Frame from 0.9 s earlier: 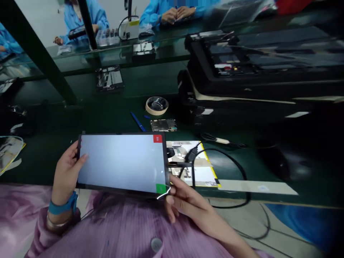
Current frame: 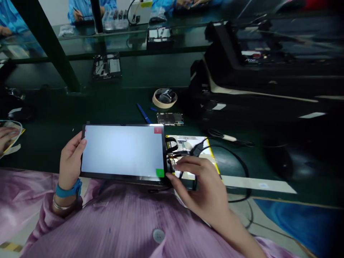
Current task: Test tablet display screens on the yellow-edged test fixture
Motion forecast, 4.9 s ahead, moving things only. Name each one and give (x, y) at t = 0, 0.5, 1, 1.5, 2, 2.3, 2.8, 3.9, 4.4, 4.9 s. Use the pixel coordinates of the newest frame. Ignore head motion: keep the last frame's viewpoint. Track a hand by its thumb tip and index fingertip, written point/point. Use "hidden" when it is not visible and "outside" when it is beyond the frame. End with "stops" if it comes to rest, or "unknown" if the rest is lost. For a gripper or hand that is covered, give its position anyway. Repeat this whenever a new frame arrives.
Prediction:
tablet display assembly: (124, 153) (125, 156) (130, 149) (137, 129) (134, 117) (131, 113) (132, 113) (122, 144) (122, 140) (127, 139)
looped black cable with USB adapter: (221, 166) (221, 166) (221, 166) (221, 166) (236, 131) (234, 129) (232, 131) (236, 156) (226, 152) (221, 156)
left hand: (165, 137)/(163, 128) (167, 137)/(167, 128) (167, 137)/(165, 128) (165, 136)/(158, 127) (166, 135)/(154, 125) (166, 137)/(153, 123) (167, 136)/(154, 123) (167, 138)/(161, 126) stops
right hand: (250, 169)/(253, 166) (227, 186)/(210, 182) (294, 183)/(284, 174) (283, 193)/(268, 185) (270, 164)/(256, 154) (262, 151)/(251, 151) (259, 147)/(251, 147) (255, 152)/(249, 150) (254, 150)/(249, 155) (245, 196)/(234, 192)

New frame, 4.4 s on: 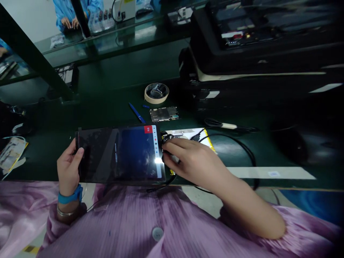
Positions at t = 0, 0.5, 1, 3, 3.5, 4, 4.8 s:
tablet display assembly: (120, 154) (124, 152) (127, 130) hidden (125, 169) (127, 166) (135, 151)
looped black cable with USB adapter: (223, 152) (220, 156) (206, 137) (199, 143) stops
right hand: (248, 148)/(245, 153) (244, 195)/(234, 192) (245, 190)/(247, 196) outside unknown

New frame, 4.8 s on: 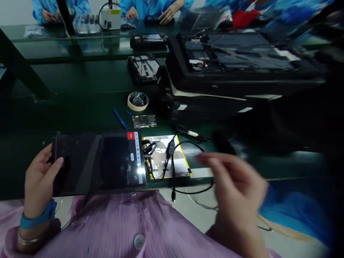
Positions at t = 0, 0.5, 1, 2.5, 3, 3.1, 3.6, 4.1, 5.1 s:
tablet display assembly: (98, 162) (96, 155) (103, 136) (80, 173) (85, 167) (87, 166) (88, 166) (96, 163) (99, 159)
looped black cable with USB adapter: (189, 165) (191, 150) (200, 138) (200, 173) (200, 173) (200, 173) (189, 166) (182, 163) (186, 157)
left hand: (143, 154)/(134, 141) (143, 154)/(129, 140) (142, 151)/(125, 138) (123, 154)/(132, 144) (123, 153)/(130, 145) (123, 153)/(130, 144) (127, 153)/(130, 143) (128, 153)/(130, 144) (132, 152)/(129, 143)
right hand: (285, 154)/(279, 151) (241, 155)/(243, 165) (235, 155)/(237, 154) unknown

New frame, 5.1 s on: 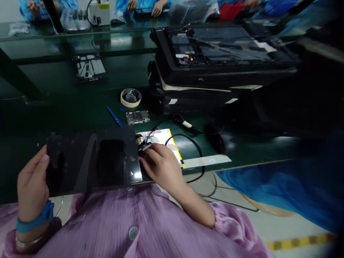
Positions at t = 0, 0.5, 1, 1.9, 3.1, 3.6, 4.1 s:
tablet display assembly: (94, 161) (88, 154) (88, 154) (81, 155) outside outside hidden
blue pen: (114, 116) (114, 116) (114, 116) (114, 116) (114, 116) (47, 110) hidden
looped black cable with USB adapter: (182, 154) (185, 149) (190, 139) (185, 146) (148, 182) stops
left hand: (127, 153)/(124, 144) (203, 162)/(206, 150) (222, 149)/(223, 151) (186, 130)/(180, 127) (159, 123)/(161, 121) (173, 187)/(183, 172) (216, 174)/(198, 142)
right hand: (223, 155)/(224, 152) (232, 155)/(225, 149) (233, 156)/(225, 150) (222, 144)/(221, 139) (216, 114)/(210, 112) (199, 106)/(193, 101) unknown

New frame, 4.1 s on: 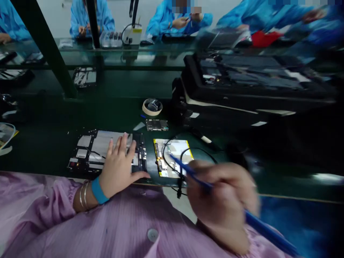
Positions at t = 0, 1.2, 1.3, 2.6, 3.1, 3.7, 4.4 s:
tablet display assembly: (107, 153) (131, 148) (128, 146) (104, 40) stops
tablet display assembly: (255, 72) (255, 72) (255, 72) (255, 72) (206, 14) (112, 165) (95, 155)
blue pen: hidden (206, 188) (212, 183) (141, 113) stops
left hand: (231, 175)/(216, 142) (207, 181)/(206, 152) (199, 177)/(205, 161) (250, 84)/(247, 80) (278, 50)/(286, 38) (152, 172)/(154, 156) (147, 145)/(151, 140)

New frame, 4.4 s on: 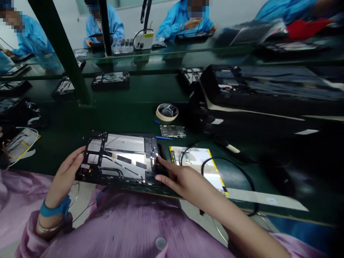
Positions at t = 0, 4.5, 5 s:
tablet display assembly: (121, 160) (141, 144) (126, 134)
left hand: (163, 151)/(165, 145) (149, 150)/(153, 147) (136, 153)/(139, 151)
right hand: (237, 172)/(235, 156) (252, 189)/(247, 156) (261, 159)/(259, 161)

